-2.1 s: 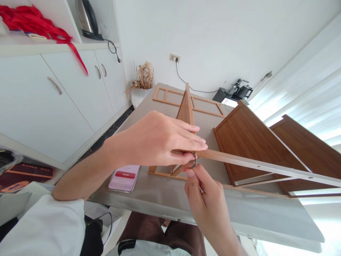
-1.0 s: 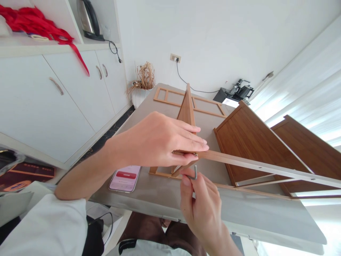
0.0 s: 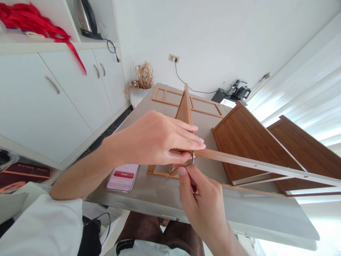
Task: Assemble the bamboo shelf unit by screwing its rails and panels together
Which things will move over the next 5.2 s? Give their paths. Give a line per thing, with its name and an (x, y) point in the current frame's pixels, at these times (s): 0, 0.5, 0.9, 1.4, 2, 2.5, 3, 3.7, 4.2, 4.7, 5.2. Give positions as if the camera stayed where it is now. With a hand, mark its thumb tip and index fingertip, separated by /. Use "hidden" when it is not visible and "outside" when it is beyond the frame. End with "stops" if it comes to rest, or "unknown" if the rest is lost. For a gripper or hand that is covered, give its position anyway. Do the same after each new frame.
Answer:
metal hex key: (188, 164) (185, 165) (191, 177) (195, 163) (193, 164) (184, 164) (185, 164) (191, 164) (194, 162) (193, 163) (196, 164)
right hand: (183, 171)/(180, 184) (174, 171)/(167, 177) (179, 179)/(172, 177) (196, 172)/(188, 170) (199, 174)/(193, 173) (174, 171)/(166, 181) (171, 171)/(167, 184) (201, 172)/(191, 169) (201, 171)/(192, 167) (204, 175)/(198, 170) (218, 179)/(209, 179)

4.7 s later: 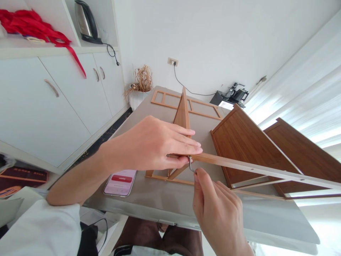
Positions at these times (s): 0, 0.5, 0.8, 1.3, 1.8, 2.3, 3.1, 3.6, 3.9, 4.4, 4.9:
metal hex key: (191, 168) (194, 169) (192, 167) (183, 168) (181, 169) (187, 173) (191, 167) (192, 168) (186, 169) (183, 168) (183, 168)
right hand: (202, 180)/(195, 175) (216, 184)/(207, 183) (207, 180)/(203, 188) (174, 177)/(166, 179) (169, 177)/(166, 190) (185, 179)/(175, 176) (197, 177)/(187, 171) (198, 178)/(190, 180) (180, 177)/(175, 185) (170, 177)/(163, 184) (175, 176)/(169, 182)

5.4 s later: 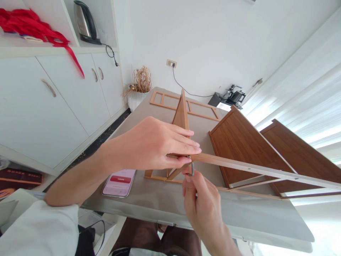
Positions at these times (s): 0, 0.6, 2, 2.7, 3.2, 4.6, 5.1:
metal hex key: (192, 172) (190, 167) (182, 167) (191, 164) (190, 166) (185, 166) (180, 171)
right hand: (189, 178)/(182, 178) (198, 175)/(193, 181) (168, 174)/(162, 191) (194, 173)/(189, 169) (200, 175)/(195, 174) (173, 173)/(169, 190) (170, 175)/(169, 191)

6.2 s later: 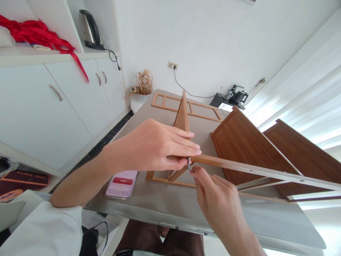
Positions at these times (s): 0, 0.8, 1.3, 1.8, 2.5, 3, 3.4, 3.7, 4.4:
metal hex key: (189, 167) (188, 167) (183, 169) (186, 181) (192, 168) (191, 168) (192, 168) (191, 168) (187, 168)
right hand: (198, 175)/(194, 180) (185, 176)/(182, 186) (168, 175)/(165, 190) (181, 183)/(173, 182) (195, 175)/(192, 174) (196, 176)/(193, 180) (201, 179)/(199, 182) (201, 180)/(201, 189) (178, 177)/(182, 194)

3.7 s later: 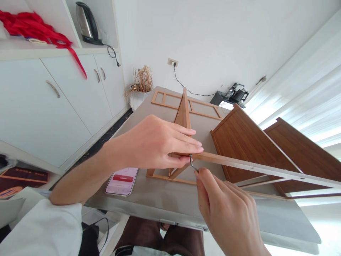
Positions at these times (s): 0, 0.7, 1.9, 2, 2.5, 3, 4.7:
left hand: (189, 155)/(200, 153) (189, 155)/(200, 155) (189, 154)/(199, 153) (189, 155)/(200, 153) (189, 155)/(200, 154) (188, 154)/(199, 154) (187, 155)/(190, 149)
right hand: (202, 177)/(202, 186) (179, 175)/(183, 191) (189, 173)/(184, 175) (189, 173)/(183, 174) (192, 174)/(190, 182) (194, 174)/(196, 187) (182, 175)/(174, 178)

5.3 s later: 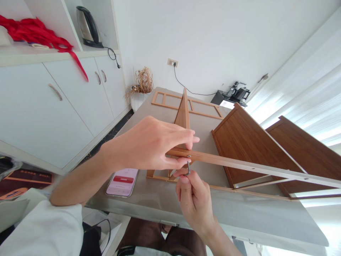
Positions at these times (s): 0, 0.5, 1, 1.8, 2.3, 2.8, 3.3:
metal hex key: (188, 171) (188, 167) (189, 167) (189, 167) (194, 184) (243, 207) (218, 192)
left hand: (186, 156)/(188, 148) (185, 156)/(189, 149) (185, 156)/(189, 151) (186, 156)/(189, 149) (188, 158)/(188, 152) (188, 155)/(191, 152) (180, 159)/(188, 147)
right hand: (183, 177)/(176, 183) (184, 176)/(180, 183) (183, 177)/(179, 184) (179, 176)/(172, 180) (182, 184)/(174, 180) (228, 204)/(220, 197) (212, 199)/(205, 195)

